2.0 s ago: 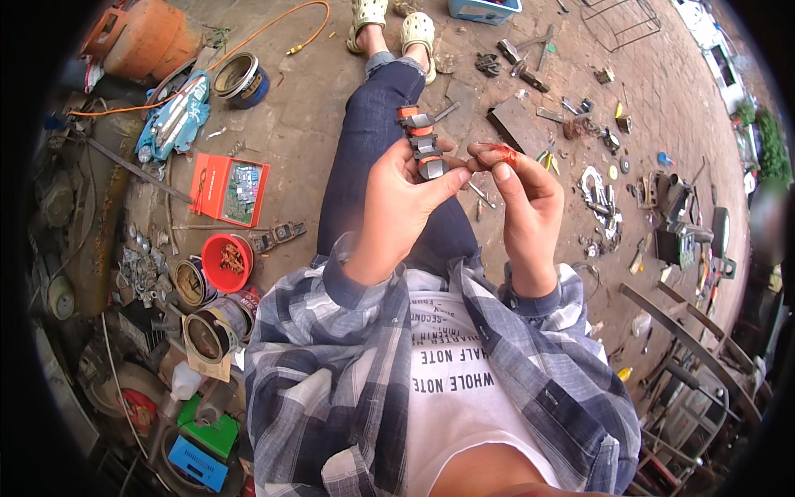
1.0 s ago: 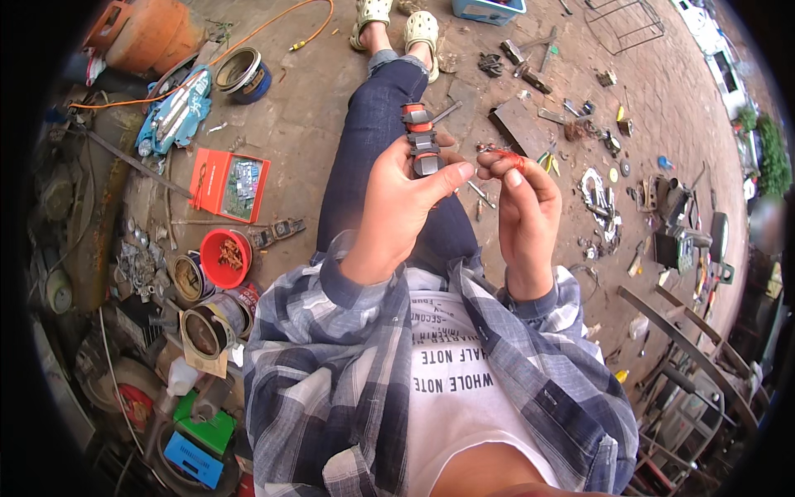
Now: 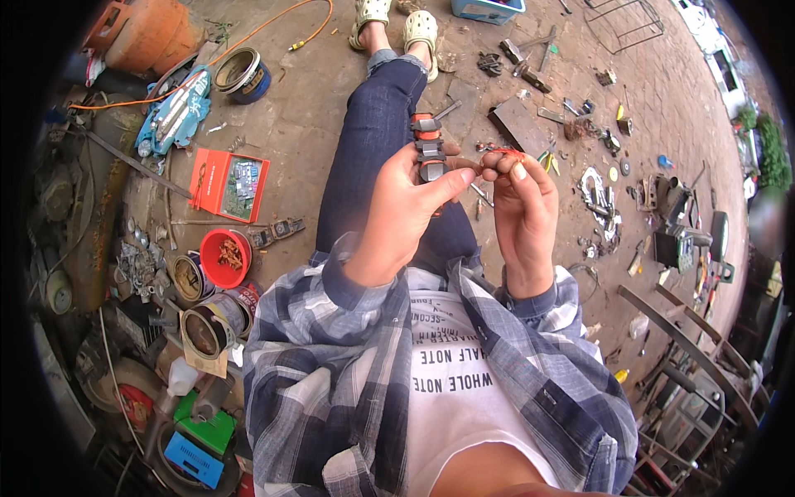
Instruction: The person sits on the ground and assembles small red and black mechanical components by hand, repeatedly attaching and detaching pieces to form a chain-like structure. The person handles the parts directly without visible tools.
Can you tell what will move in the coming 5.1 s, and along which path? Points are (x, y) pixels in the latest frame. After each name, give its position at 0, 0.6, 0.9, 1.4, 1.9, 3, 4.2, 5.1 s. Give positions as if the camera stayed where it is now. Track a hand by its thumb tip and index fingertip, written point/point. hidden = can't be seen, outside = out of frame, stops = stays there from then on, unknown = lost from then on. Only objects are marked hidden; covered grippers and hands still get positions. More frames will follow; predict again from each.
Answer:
black segmented stator chain with copper coils: (429, 147) (431, 146) (436, 149) (436, 150) (436, 174) (448, 150) (427, 152) (419, 146)
bundle of copper wire: (509, 157) (510, 158) (511, 158) (499, 160) (503, 158) (479, 218) (476, 205) (477, 198)
left hand: (467, 171)/(457, 155) (470, 170)/(459, 151) (476, 174)/(467, 155) (470, 177)/(468, 161) (459, 169)/(472, 174) (480, 209)/(476, 152) (473, 210)/(453, 150) (456, 187)/(445, 147)
right hand: (518, 170)/(500, 161) (514, 173)/(497, 165) (502, 174)/(490, 160) (488, 175)/(482, 165) (488, 186)/(486, 161) (478, 229)/(463, 233) (485, 200)/(466, 219) (478, 210)/(462, 213)

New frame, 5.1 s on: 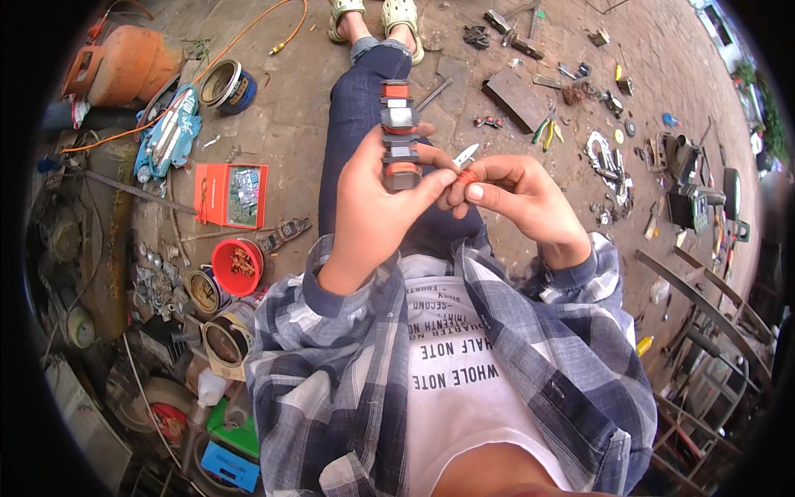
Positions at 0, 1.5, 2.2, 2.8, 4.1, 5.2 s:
black segmented stator chain with copper coils: (399, 134) (360, 152) (364, 142) (377, 130) (412, 134) (445, 106)
bundle of copper wire: (467, 179) (442, 188) (501, 142) (444, 154) (501, 137) (454, 158)
left hand: (443, 170)/(426, 131) (320, 139)/(371, 106) (326, 133)/(387, 99) (371, 136)/(407, 96) (463, 175)/(444, 137) (422, 139)/(433, 102)
right hand: (469, 192)/(454, 196) (442, 199)/(431, 203) (491, 152)/(478, 150) (439, 170)/(448, 164) (485, 153)/(480, 150) (473, 148)/(447, 148)

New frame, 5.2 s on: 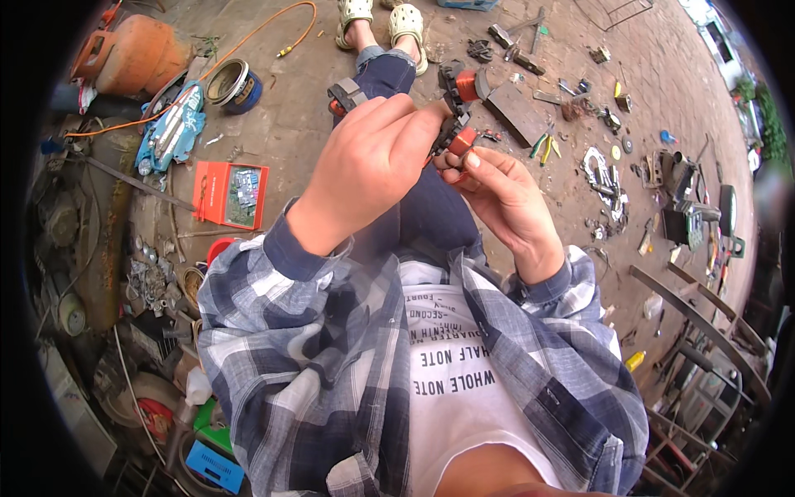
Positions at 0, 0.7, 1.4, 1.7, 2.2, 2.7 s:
black segmented stator chain with copper coils: (450, 114) (439, 74) (499, 58) (458, 87) (408, 135) (385, 135)
bundle of copper wire: (455, 165) (447, 128) (500, 133) (541, 133) (522, 131) (530, 175)
left hand: (426, 145)/(439, 110) (421, 115)/(429, 95) (475, 102)/(504, 68) (472, 131)/(468, 95) (452, 169)/(434, 140) (443, 168)/(415, 129)
right hand: (474, 157)/(449, 156) (466, 116)/(433, 115) (511, 138)/(478, 132) (557, 144)/(529, 131) (526, 144)/(507, 133) (560, 180)/(539, 182)

